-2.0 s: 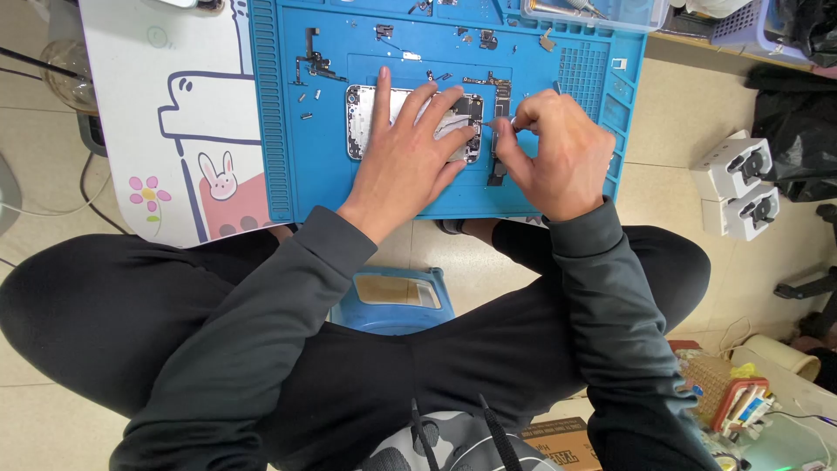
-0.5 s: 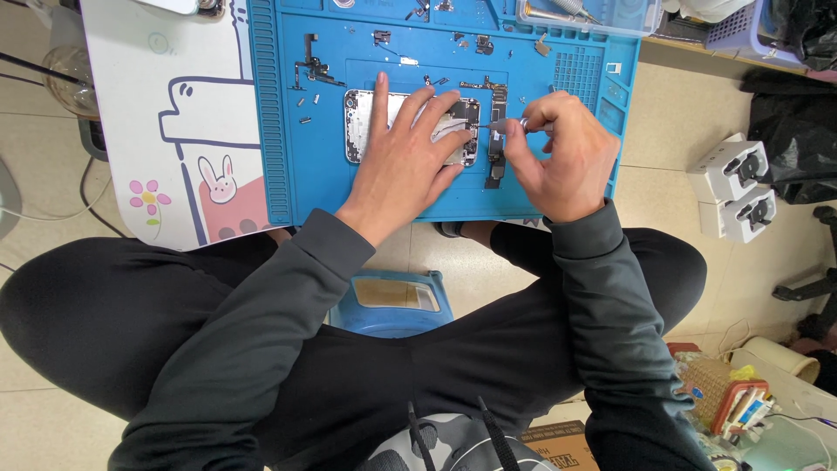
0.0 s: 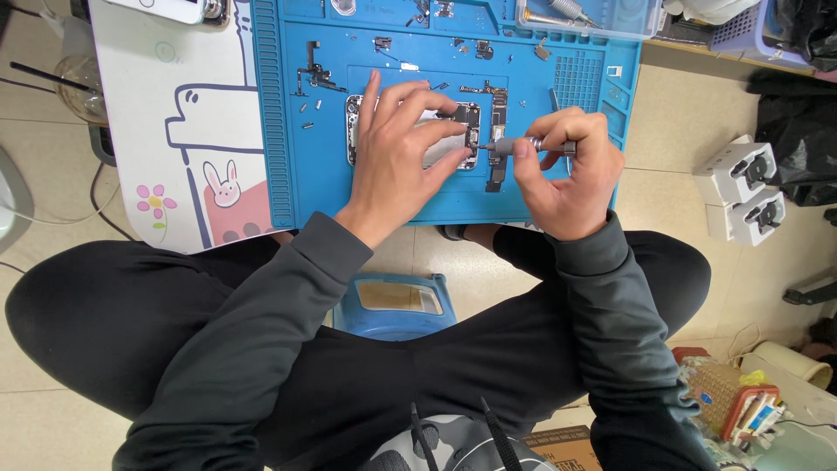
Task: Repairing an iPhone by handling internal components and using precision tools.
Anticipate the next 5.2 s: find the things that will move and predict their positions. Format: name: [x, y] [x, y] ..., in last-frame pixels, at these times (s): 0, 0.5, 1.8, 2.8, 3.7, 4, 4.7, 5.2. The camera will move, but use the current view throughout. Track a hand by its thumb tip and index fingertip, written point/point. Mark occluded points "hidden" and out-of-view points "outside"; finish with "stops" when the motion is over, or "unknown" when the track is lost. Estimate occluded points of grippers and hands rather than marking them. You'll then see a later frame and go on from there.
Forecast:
silver precision screwdriver: [526, 145] [529, 145] [549, 132] [539, 133] [521, 124] [516, 122] [510, 123] [507, 124]
left hand: [464, 149]/[464, 133] [467, 144]/[468, 146] [474, 146]/[472, 149] [473, 146]/[473, 148] [467, 168]/[463, 150] [469, 173]/[462, 148] [469, 179]/[466, 144] [469, 180]/[466, 143]
right hand: [519, 140]/[547, 147] [522, 141]/[552, 146] [533, 129]/[535, 122] [540, 124]/[530, 125] [499, 117]/[504, 118] [494, 118]/[499, 118] [489, 125]/[496, 118] [486, 125]/[495, 119]

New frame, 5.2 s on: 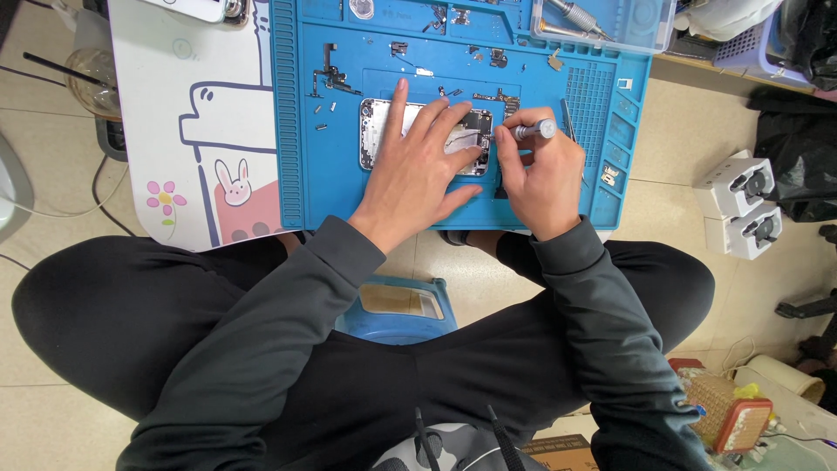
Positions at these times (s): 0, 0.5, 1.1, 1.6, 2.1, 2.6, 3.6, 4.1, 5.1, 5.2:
silver precision screwdriver: [521, 132] [521, 132] [518, 124] [518, 124] [516, 122] [516, 124] [514, 129] [594, 149] [493, 189] [483, 191]
left hand: [479, 186]/[477, 149] [478, 187]/[477, 150] [477, 187]/[477, 151] [481, 188]/[475, 154] [478, 189]/[474, 154] [481, 187]/[474, 133] [482, 190]/[474, 143] [484, 191]/[475, 144] [406, 173]/[407, 163] [408, 175]/[407, 165]
right hand: [499, 133]/[509, 126] [499, 124]/[523, 99] [521, 118]/[511, 100] [509, 111]/[507, 100] [518, 110]/[507, 93] [516, 111]/[504, 99] [501, 117]/[504, 109] [600, 127]/[597, 119] [470, 194]/[482, 178] [459, 197]/[470, 182]

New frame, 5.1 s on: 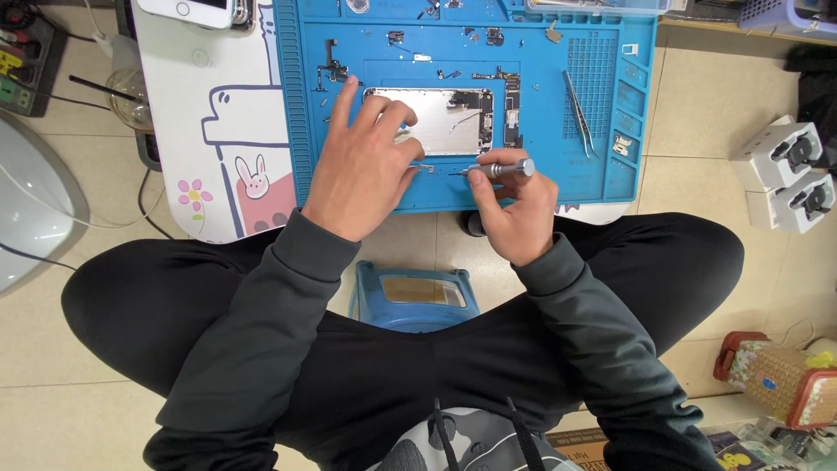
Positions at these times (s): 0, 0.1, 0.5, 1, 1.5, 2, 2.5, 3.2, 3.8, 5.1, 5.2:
silver precision screwdriver: [494, 170] [484, 173] [478, 177] [476, 176] [481, 175] [505, 168] [516, 169] [539, 171] [533, 159] [543, 127] [533, 124]
left hand: [409, 161]/[409, 150] [410, 162]/[409, 153] [411, 158]/[414, 150] [410, 156]/[415, 151] [416, 161]/[417, 156] [446, 174]/[443, 164] [457, 169]/[453, 169] [472, 168]/[468, 168] [470, 167]/[471, 165] [477, 185]/[473, 151] [475, 187]/[471, 147]
right hand: [471, 176]/[482, 160] [461, 180]/[471, 164] [456, 185]/[464, 168] [453, 184]/[462, 168] [457, 181]/[466, 165] [482, 170]/[496, 154] [505, 166]/[507, 158] [536, 166]/[531, 160] [532, 153]/[526, 149] [520, 120]/[524, 121] [512, 117]/[516, 118]

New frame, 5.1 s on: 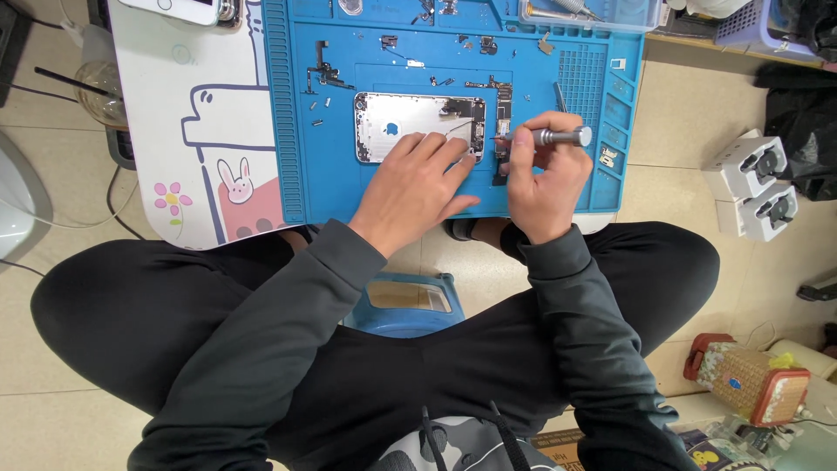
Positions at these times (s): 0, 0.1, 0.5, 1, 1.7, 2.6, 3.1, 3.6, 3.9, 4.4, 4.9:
silver precision screwdriver: [544, 136] [534, 132] [522, 126] [519, 126] [514, 128] [510, 129] [504, 129] [501, 121] [503, 123] [501, 126] [507, 128]
right hand: [521, 128]/[525, 129] [514, 125]/[516, 126] [502, 121]/[507, 122] [500, 124]/[504, 123] [493, 126]/[502, 123] [485, 125]/[493, 113] [505, 125]/[508, 99] [504, 115]/[498, 98] [504, 110]/[503, 95] [505, 120]/[501, 109] [508, 125]/[507, 110]

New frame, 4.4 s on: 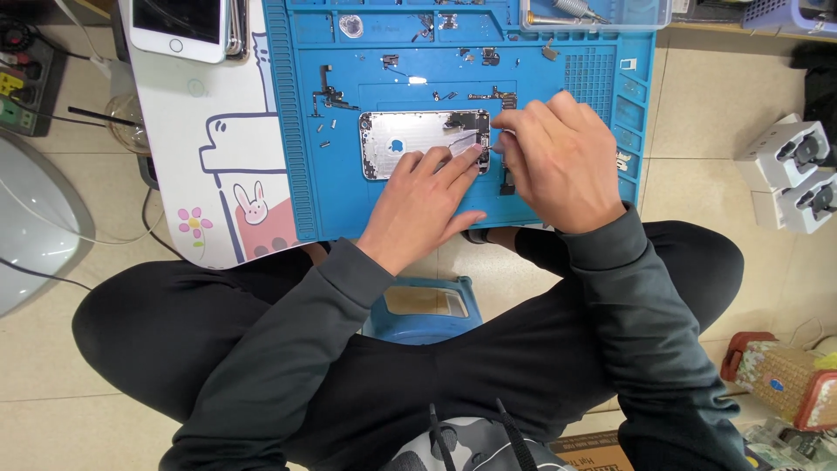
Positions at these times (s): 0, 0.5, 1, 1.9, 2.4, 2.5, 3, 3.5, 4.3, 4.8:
silver precision screwdriver: [501, 139] [508, 141] [505, 142] [502, 141] [502, 140] [503, 141] [620, 67] outside outside [584, 19]
left hand: [481, 212]/[475, 166] [484, 210]/[472, 166] [483, 210]/[471, 166] [482, 212]/[470, 167] [480, 210]/[475, 167] [479, 210]/[475, 166] [483, 212]/[466, 170] [475, 203]/[472, 163] [476, 197]/[466, 160] [448, 179]/[452, 165]
right hand: [505, 132]/[500, 121] [508, 137]/[505, 123] [508, 133]/[504, 125] [507, 132]/[500, 119] [500, 133]/[495, 118] [500, 133]/[495, 118] [631, 62]/[623, 52] outside [620, 10]/outside [624, 68]/[626, 69]

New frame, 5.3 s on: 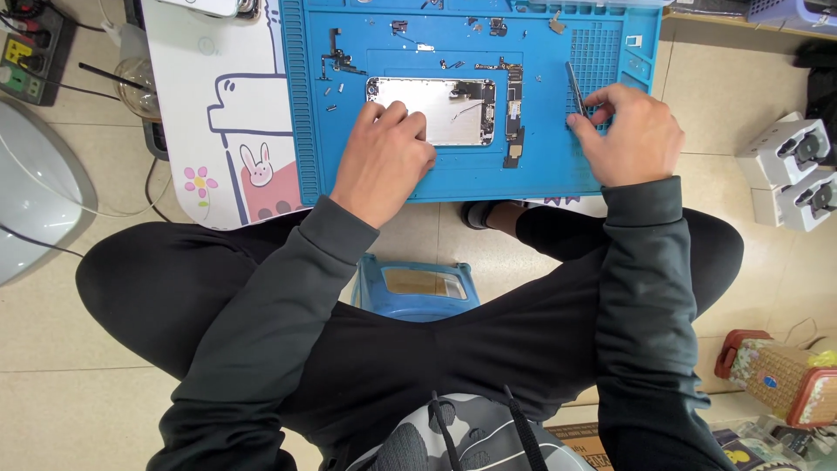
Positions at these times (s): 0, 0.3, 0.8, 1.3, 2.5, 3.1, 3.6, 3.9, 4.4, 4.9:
small metal bracket: hidden [430, 145] [429, 151] hidden hidden [471, 144] [486, 141] [498, 123] [490, 120] [485, 118]
left hand: [427, 154]/[423, 163] [419, 153]/[417, 160] [418, 156]/[414, 160] [418, 157]/[411, 152] [417, 164]/[419, 164] [469, 147]/[466, 126] [483, 147]/[476, 127] [486, 145]/[475, 130] [487, 171]/[475, 119] [486, 170]/[473, 113]
right hand: [580, 116]/[593, 108] [587, 119]/[592, 104] [582, 107]/[582, 95] [570, 107]/[568, 96] [533, 110]/[533, 108] [493, 143]/[492, 136] [488, 151]/[488, 140] [509, 129]/[504, 113] [502, 122]/[499, 114] [493, 119]/[498, 108]

